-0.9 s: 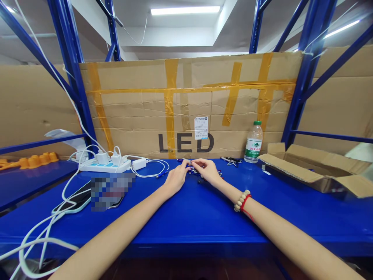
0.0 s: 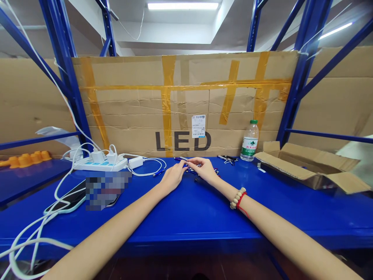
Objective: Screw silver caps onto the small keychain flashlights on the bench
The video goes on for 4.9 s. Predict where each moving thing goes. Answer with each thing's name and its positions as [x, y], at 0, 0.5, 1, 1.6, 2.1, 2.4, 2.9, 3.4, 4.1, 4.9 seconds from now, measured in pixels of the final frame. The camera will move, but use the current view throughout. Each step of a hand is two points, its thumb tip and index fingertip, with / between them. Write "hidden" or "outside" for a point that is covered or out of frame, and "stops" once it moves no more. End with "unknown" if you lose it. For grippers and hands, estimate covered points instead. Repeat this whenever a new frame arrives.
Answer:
small blue keychain flashlight: [186, 165] [186, 166] [187, 166] [190, 172] [189, 171] [188, 170] [187, 169] [188, 169] [190, 170] [190, 173]
left hand: [186, 168]/[187, 165] [186, 167]/[188, 165] [188, 168]/[191, 170] [188, 175]/[193, 173] [187, 174]/[191, 171] [187, 173]/[190, 172] [188, 172]/[191, 169] [188, 171]/[190, 169] [188, 172]/[192, 174] [189, 175]/[193, 174]
right hand: [188, 163]/[187, 162] [188, 165]/[186, 164] [189, 167]/[188, 166] [190, 177]/[193, 175] [189, 173]/[193, 175] [189, 170]/[193, 174] [188, 167]/[191, 172] [190, 171]/[189, 169] [190, 172]/[192, 172] [189, 174]/[194, 176]

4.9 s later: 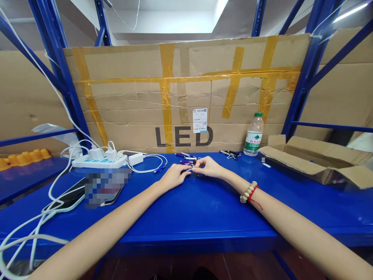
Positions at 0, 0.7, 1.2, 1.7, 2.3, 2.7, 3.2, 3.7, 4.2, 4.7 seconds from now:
left hand: [190, 172]/[195, 170] [189, 170]/[193, 168] [189, 170]/[193, 166] [188, 170]/[192, 166] [189, 170]/[194, 167] [189, 168]/[193, 165] [189, 166]/[193, 162] [188, 165]/[191, 164] [189, 167]/[190, 167] [188, 169]/[190, 168]
right hand: [191, 170]/[196, 172] [190, 171]/[193, 172] [190, 170]/[193, 171] [190, 169]/[193, 171] [190, 169]/[193, 171] [190, 165]/[193, 169] [189, 162]/[193, 168] [191, 165]/[191, 163] [190, 167]/[191, 166] [189, 168]/[192, 168]

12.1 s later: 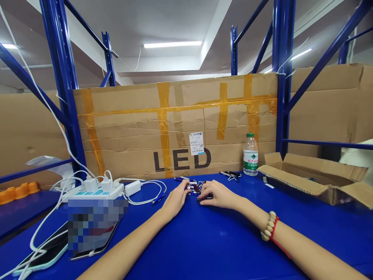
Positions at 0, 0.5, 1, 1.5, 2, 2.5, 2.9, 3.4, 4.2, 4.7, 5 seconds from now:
left hand: [189, 189]/[191, 187] [190, 190]/[194, 189] [194, 193]/[198, 184] [186, 184]/[191, 184] [185, 184]/[191, 182] [187, 184]/[188, 183] [192, 189]/[193, 183] [195, 193]/[197, 190] stops
right hand: [200, 204]/[198, 201] [199, 192]/[197, 193] [198, 190]/[195, 190] [211, 186]/[207, 185] [205, 186]/[205, 185] [210, 188]/[210, 187] [204, 185]/[206, 184] [196, 190]/[199, 190] [196, 187]/[192, 186] [197, 185]/[195, 184] [197, 186]/[196, 186]

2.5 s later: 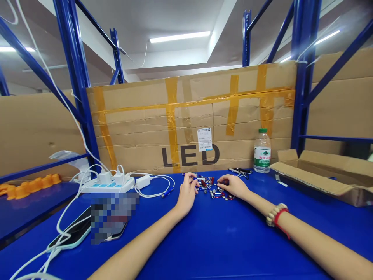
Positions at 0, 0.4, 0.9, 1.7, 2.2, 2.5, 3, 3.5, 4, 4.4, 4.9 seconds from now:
small blue keychain flashlight: [193, 182] [198, 184] [201, 186] stops
left hand: [196, 179]/[197, 178] [201, 184]/[202, 178] [204, 188]/[205, 185] [203, 188]/[206, 185] [200, 184]/[206, 182] [203, 186]/[208, 184] [202, 186]/[207, 186] stops
right hand: [218, 184]/[218, 183] [213, 180]/[214, 180] [205, 185]/[208, 186] [205, 182]/[200, 181] [206, 180]/[204, 180] [206, 181]/[204, 181] stops

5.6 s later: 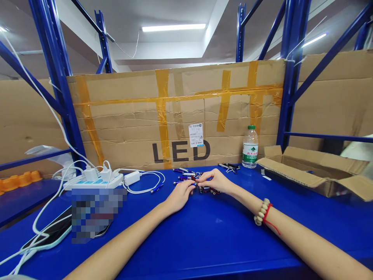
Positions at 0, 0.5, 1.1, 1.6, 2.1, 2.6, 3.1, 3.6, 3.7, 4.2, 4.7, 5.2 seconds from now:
left hand: [194, 185]/[197, 191] [197, 190]/[202, 193] [194, 187]/[199, 186] [193, 185]/[198, 182] [192, 182]/[197, 178] [194, 184]/[199, 185] [194, 187]/[198, 185] [193, 185]/[197, 180] [193, 184]/[198, 179] [192, 182]/[197, 179] [195, 185]/[200, 182] [196, 189]/[203, 187]
right hand: [197, 185]/[196, 183] [198, 192]/[201, 191] [195, 185]/[200, 188] [194, 182]/[196, 184] [195, 178]/[195, 181] [196, 183]/[196, 183] [196, 187]/[201, 189] [193, 181]/[198, 187] [193, 180]/[198, 187] [195, 181]/[194, 180] [198, 185]/[200, 185] [199, 189]/[203, 190]

